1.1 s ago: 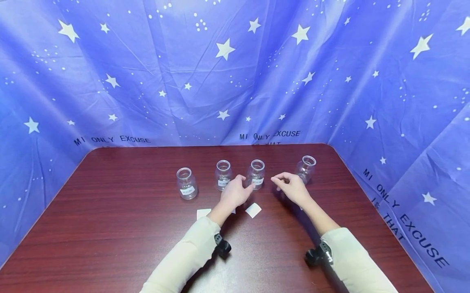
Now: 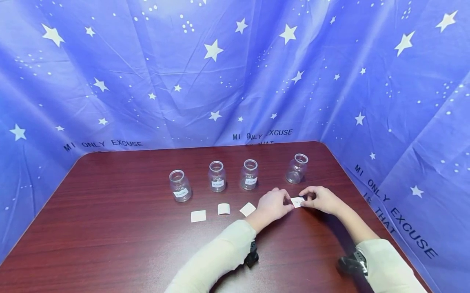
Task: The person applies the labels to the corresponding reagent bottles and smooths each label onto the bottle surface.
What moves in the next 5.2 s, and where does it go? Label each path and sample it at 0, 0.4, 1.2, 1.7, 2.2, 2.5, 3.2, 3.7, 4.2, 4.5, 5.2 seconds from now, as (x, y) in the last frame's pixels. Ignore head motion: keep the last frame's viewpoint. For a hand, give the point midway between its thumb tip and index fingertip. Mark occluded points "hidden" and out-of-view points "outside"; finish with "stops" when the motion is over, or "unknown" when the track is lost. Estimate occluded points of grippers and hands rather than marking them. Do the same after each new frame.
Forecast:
white adhesive label with writing: (297, 202) (297, 201) (296, 199) (294, 196) (288, 199) (287, 200) (277, 193) stops
white label backing paper: (297, 202) (297, 201) (296, 199) (294, 196) (288, 199) (287, 200) (277, 193) (274, 194) stops
left hand: (295, 205) (299, 204) (295, 201) (292, 199) (285, 195) (284, 197) (274, 191) stops
right hand: (305, 201) (305, 202) (306, 200) (298, 191) (291, 194) (288, 195) (283, 187) (278, 192) stops

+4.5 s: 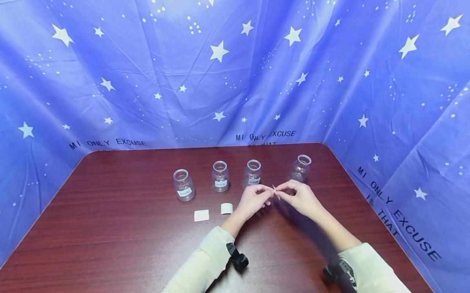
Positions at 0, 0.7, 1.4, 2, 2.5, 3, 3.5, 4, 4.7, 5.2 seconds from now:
white adhesive label with writing: (276, 194) (277, 195) (287, 183) (288, 182) (285, 185) (280, 188) (279, 184) (286, 186) (297, 182) (301, 179)
left hand: (277, 193) (278, 194) (278, 199) (277, 208) (274, 214) (280, 191) (279, 190) (284, 189) (296, 185) (298, 181)
right hand: (280, 193) (282, 192) (297, 181) (298, 180) (295, 182) (289, 186) (285, 193) (299, 182) (309, 185) (312, 182)

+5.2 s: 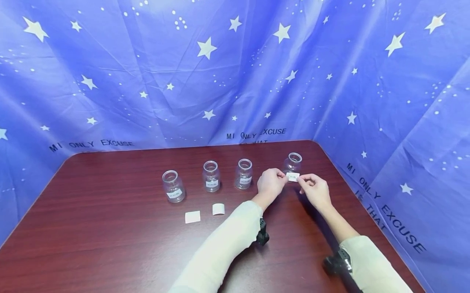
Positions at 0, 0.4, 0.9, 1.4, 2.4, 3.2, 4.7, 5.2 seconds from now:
left hand: (290, 179) (291, 179) (289, 177) (290, 176) (288, 170) (287, 169) (286, 172) (284, 173)

